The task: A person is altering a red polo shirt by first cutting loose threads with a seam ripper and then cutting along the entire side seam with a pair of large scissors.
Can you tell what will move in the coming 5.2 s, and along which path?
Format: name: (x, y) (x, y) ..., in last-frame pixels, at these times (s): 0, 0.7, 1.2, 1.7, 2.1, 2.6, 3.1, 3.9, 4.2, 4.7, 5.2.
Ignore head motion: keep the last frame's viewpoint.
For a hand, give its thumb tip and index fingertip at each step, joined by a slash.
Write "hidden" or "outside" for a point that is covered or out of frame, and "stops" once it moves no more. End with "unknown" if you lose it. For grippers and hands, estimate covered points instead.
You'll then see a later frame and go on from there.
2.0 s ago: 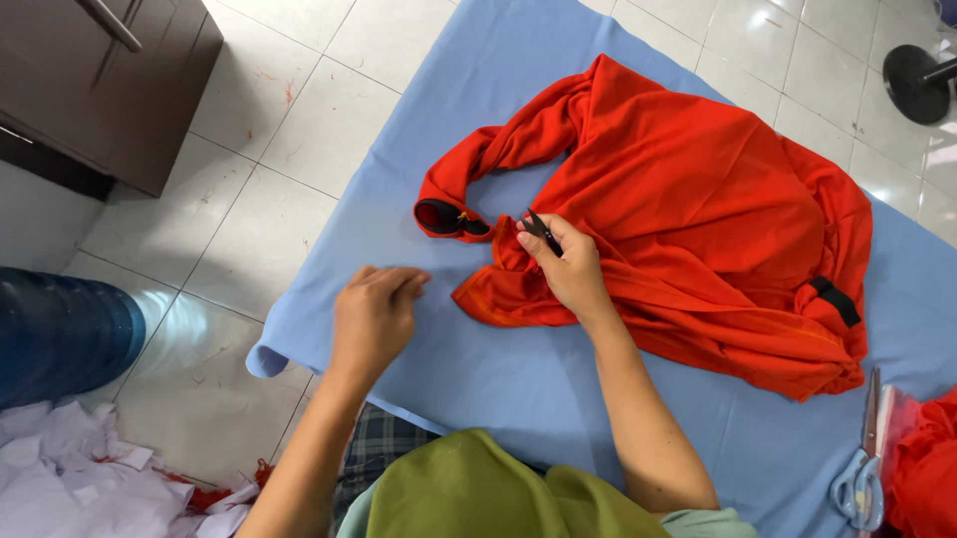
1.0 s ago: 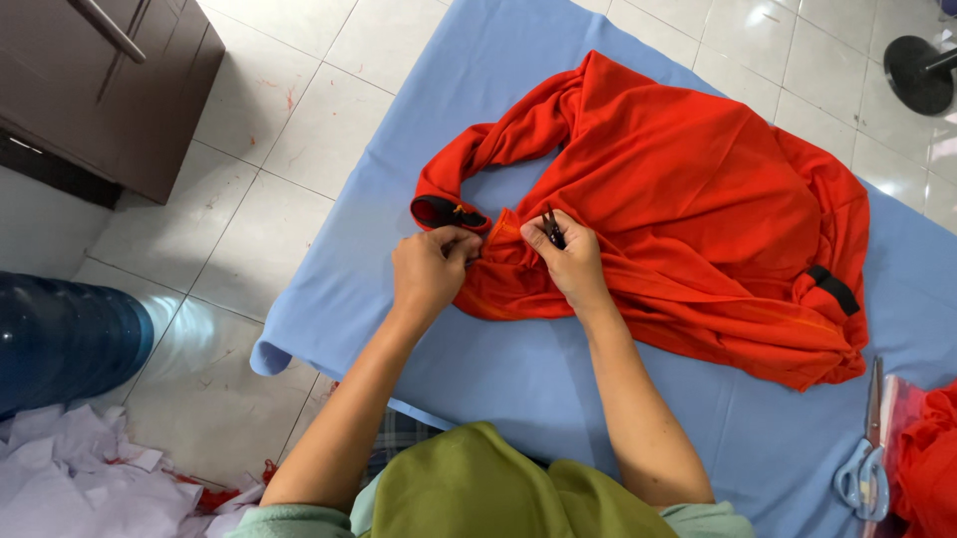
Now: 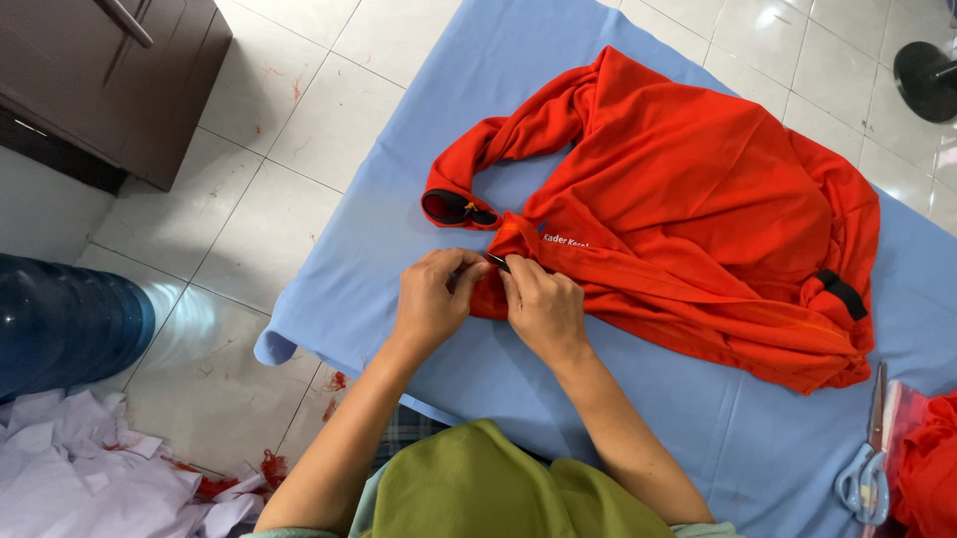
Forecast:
red long-sleeved polo shirt: (694, 218) (693, 222) (695, 219) (691, 218) (695, 220) (692, 219) (693, 220) (697, 218) (698, 215) (755, 243) (708, 241)
small dark thread snips: (499, 263) (538, 288) (501, 330) (566, 286) (568, 282) (574, 281) (523, 292) (558, 292) (582, 342) (798, 435) (859, 405)
left hand: (486, 271)/(483, 277) (422, 294)/(403, 254) (466, 298)/(470, 301) (411, 285)/(411, 300) (504, 288)/(505, 267) (481, 265)/(482, 270) (473, 265)/(468, 259) (299, 289)/(290, 279) (234, 318)/(193, 308) (465, 294)/(449, 305) (624, 294)/(626, 272)
right hand: (505, 280)/(508, 275) (512, 292)/(518, 284) (473, 332)/(487, 306) (540, 287)/(531, 287) (544, 285)/(535, 283) (551, 281)/(542, 280) (497, 299)/(502, 297) (540, 298)/(540, 309) (553, 347)/(567, 330) (783, 415)/(749, 411) (833, 384)/(854, 386)

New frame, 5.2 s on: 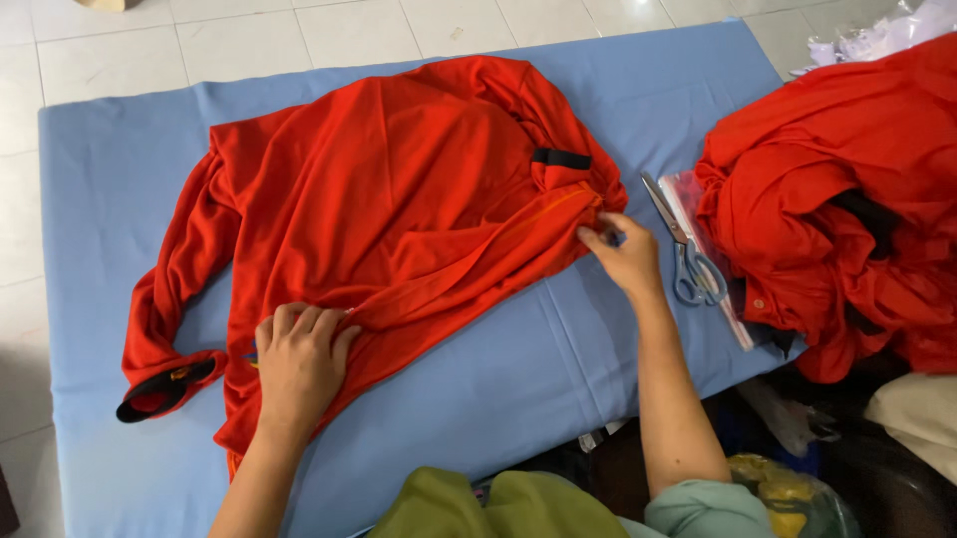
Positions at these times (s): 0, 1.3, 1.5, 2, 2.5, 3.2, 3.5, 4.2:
red long-sleeved polo shirt: (396, 224) (343, 232) (335, 237) (327, 244) (325, 240) (314, 249) stops
small dark thread snips: (612, 236) (536, 313) (530, 326) (472, 333) (451, 337) (378, 360) (372, 352) (356, 355)
left hand: (352, 339)/(334, 322) (372, 353)/(374, 354) (303, 361)/(316, 373) (349, 362)/(348, 352) (363, 351)/(365, 353) (346, 351)/(347, 360) (347, 354)/(346, 365) (314, 342)/(325, 347)
right hand: (582, 239)/(601, 224) (502, 325)/(507, 328) (493, 340)/(496, 340) (440, 346)/(445, 341) (425, 351)/(433, 344) (376, 376)/(387, 370) (376, 368)/(391, 366) (354, 370)/(376, 368)

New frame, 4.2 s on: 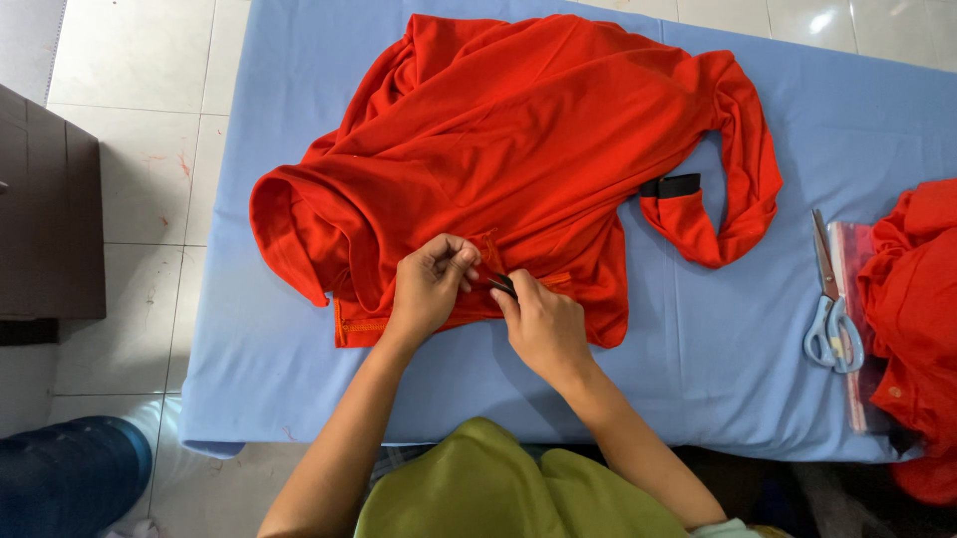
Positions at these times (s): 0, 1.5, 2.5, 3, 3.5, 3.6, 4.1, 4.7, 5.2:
small dark thread snips: (502, 284) (493, 257) (486, 247) (540, 231) (581, 274) (579, 277) (557, 297) (541, 295) (531, 307)
left hand: (471, 256)/(479, 265) (480, 258)/(472, 265) (472, 250)/(472, 259) (397, 261)/(416, 276) (68, 502)/(34, 502) (140, 428)/(124, 427) (502, 293)/(495, 294) (474, 307)/(478, 321) (486, 312)/(494, 329)
right hand: (498, 297)/(514, 305) (490, 270)/(505, 270) (481, 260)/(495, 264) (530, 236)/(527, 246) (566, 284)/(566, 286) (563, 288)/(563, 289) (534, 302)/(537, 296) (522, 306)/(529, 304) (523, 319)/(530, 317)

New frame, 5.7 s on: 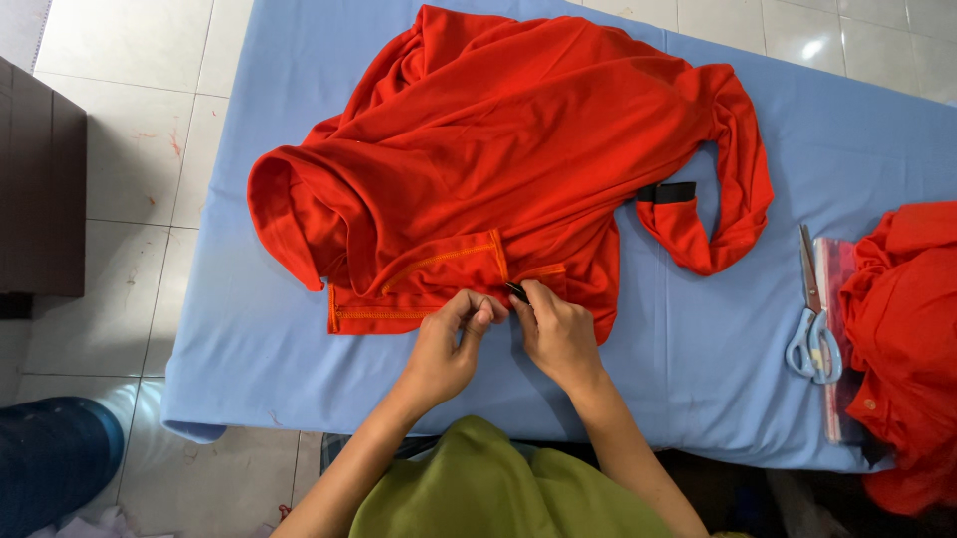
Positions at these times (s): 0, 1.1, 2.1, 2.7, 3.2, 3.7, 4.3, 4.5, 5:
small dark thread snips: (517, 291) (562, 282) (509, 285) (515, 270) (525, 265) (495, 233) (492, 233) (494, 232) (658, 238)
left hand: (488, 315)/(498, 327) (117, 406)/(82, 401) (485, 265)/(485, 277) (484, 266)/(479, 273) (486, 246)/(483, 248) (476, 239)/(474, 245) (462, 248)/(468, 255) (465, 254)/(471, 259) (116, 363)/(148, 379)
right hand: (515, 306)/(523, 304) (533, 281)/(532, 279) (507, 301)/(513, 299) (512, 284)/(519, 284) (509, 273)/(518, 278) (494, 249)/(506, 252) (492, 249)/(505, 252) (493, 246)/(505, 253) (644, 225)/(631, 254)

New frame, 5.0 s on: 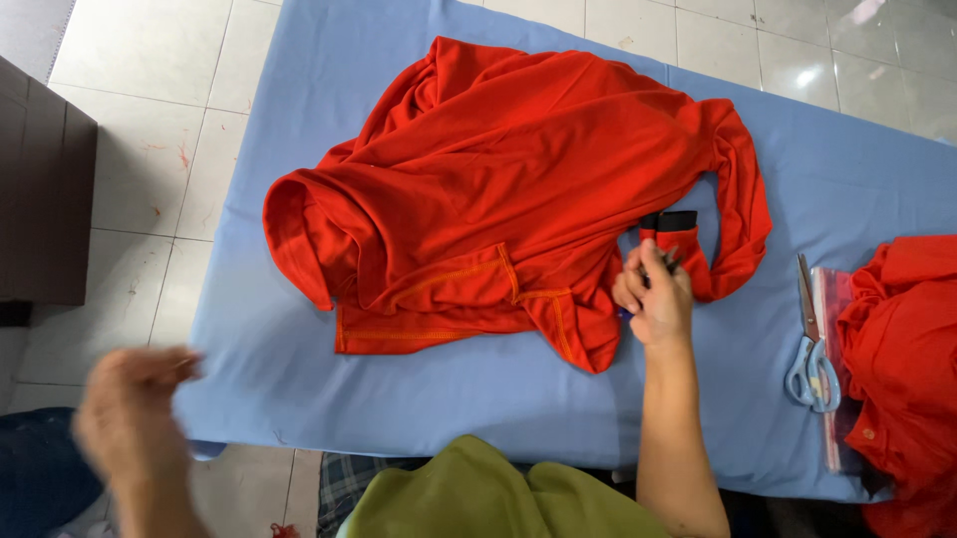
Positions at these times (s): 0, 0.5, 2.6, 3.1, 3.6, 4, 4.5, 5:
red long-sleeved polo shirt: (508, 191) (510, 194) (517, 214) (546, 243) (640, 271) (601, 209) (606, 212) (606, 216)
small dark thread snips: (661, 263) (594, 311) (788, 511) (782, 414) (707, 232) (662, 122) (613, 272) (640, 338)
left hand: (130, 379)/(160, 395) (260, 344)/(237, 333) (420, 313)/(419, 313) (486, 390)/(496, 362) (547, 417)/(551, 371) (471, 352)/(480, 351) (467, 347)/(471, 369) (458, 354)/(458, 366)
right hand: (647, 251)/(634, 278) (568, 331)/(575, 313) (724, 488)/(754, 520) (738, 397)/(744, 397) unknown

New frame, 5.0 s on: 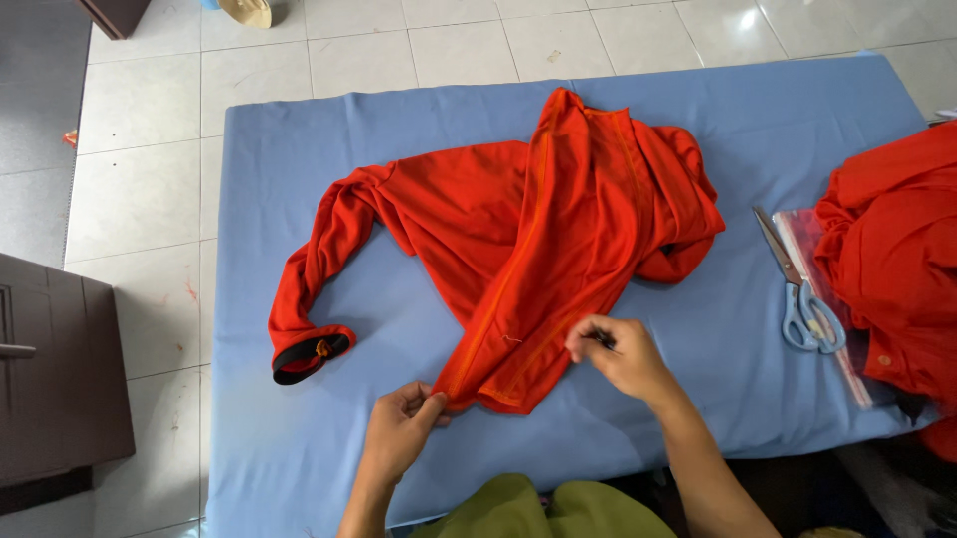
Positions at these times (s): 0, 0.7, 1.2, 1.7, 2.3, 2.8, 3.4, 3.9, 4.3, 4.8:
red long-sleeved polo shirt: (538, 239) (540, 242) (537, 260) (553, 256) (545, 221) (535, 228) (499, 265) (485, 276) stops
small dark thread snips: (603, 339) (522, 345) (606, 347) (669, 352) (740, 358) (719, 366) (719, 366) (719, 366) (719, 366) hidden
large scissors with light blue handles: (800, 285) (800, 285) (800, 285) (800, 285) (800, 285) (805, 285) (636, 435) (616, 408) (633, 402) (611, 401)
left hand: (444, 404)/(447, 415) (455, 383)/(462, 379) (479, 431)/(496, 403) (555, 457)/(573, 388) (390, 289)/(376, 266) (474, 375)/(470, 332) (472, 428)/(425, 317) (473, 432)/(417, 331) (470, 448)/(400, 332) (471, 462)/(415, 340)
right hand: (574, 349)/(576, 365) (499, 363)/(507, 340) (578, 361)/(585, 375) outside/(698, 535) (718, 365)/(729, 339) (805, 339)/(818, 329) (637, 506)/(669, 471) (634, 452)/(652, 432) (644, 462)/(661, 429) (639, 437)/(651, 414)

